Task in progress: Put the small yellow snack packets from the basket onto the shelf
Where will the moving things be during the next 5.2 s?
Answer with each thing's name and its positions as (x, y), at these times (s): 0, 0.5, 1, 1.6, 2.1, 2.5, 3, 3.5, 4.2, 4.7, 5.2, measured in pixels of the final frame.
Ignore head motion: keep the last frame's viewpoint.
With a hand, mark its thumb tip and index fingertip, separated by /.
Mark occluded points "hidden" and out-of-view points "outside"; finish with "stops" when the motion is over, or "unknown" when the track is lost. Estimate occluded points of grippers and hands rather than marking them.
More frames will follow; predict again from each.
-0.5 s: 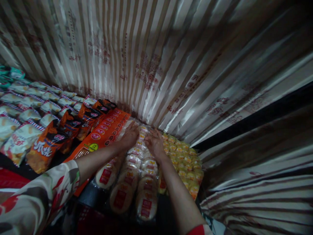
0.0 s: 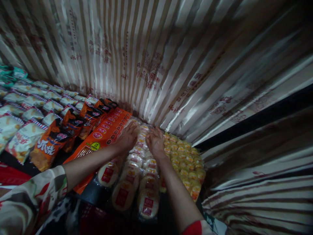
left hand: (136, 138)/(137, 138) (136, 139)/(138, 139) (137, 137)/(139, 135) (132, 146)/(135, 144) (133, 143)/(137, 138) (132, 150)/(133, 149) (130, 154)/(132, 149) (131, 150)/(134, 147) (128, 164)/(128, 163) (129, 164)/(128, 164) (127, 161)/(130, 159)
right hand: (148, 137)/(146, 137) (148, 139)/(146, 138) (146, 143)/(145, 145) (146, 143)/(145, 146) (144, 149)/(144, 150) (145, 149)/(145, 152) (145, 149)/(144, 151) (143, 157)/(141, 157) (144, 156)/(142, 157) (143, 156)/(142, 157) (142, 166)/(139, 163)

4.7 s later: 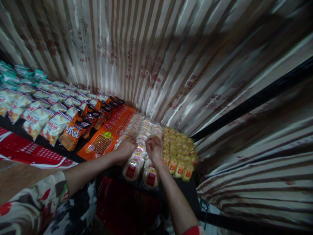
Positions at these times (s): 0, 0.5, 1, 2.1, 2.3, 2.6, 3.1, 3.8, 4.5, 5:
row of clear-wrapped round rice crackers: (140, 148) (139, 149) (139, 149) (139, 148) (140, 149) (141, 149) (141, 152) (155, 144) stops
row of clear-wrapped round rice crackers: (150, 163) (150, 163) (150, 163) (150, 163) (150, 163) (150, 163) (150, 163) (156, 152) stops
left hand: (136, 149)/(135, 150) (135, 147)/(137, 145) (136, 148)/(137, 148) (132, 175)/(137, 168) (132, 178)/(137, 168) (132, 179)/(137, 167) (132, 177)/(136, 166) (150, 153)/(152, 153) (153, 132)/(153, 132) (154, 131)/(154, 134)
right hand: (148, 143)/(146, 144) (146, 150)/(144, 148) (146, 148)/(145, 150) (141, 165)/(138, 158) (138, 175)/(136, 163) (133, 176)/(136, 163) (132, 178)/(134, 164) (164, 150)/(159, 147) (163, 134)/(161, 135) (162, 135)/(158, 135)

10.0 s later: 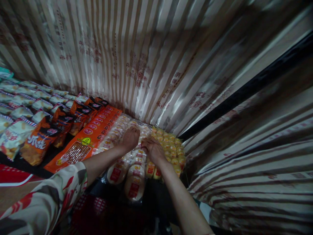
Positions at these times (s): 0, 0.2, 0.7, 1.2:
left hand: (138, 135)/(138, 135) (138, 135)/(138, 135) (139, 142)/(139, 141) (138, 147)/(138, 148)
right hand: (142, 148)/(140, 148) (143, 146)/(142, 148) (145, 143)/(144, 143) (143, 153)/(141, 152)

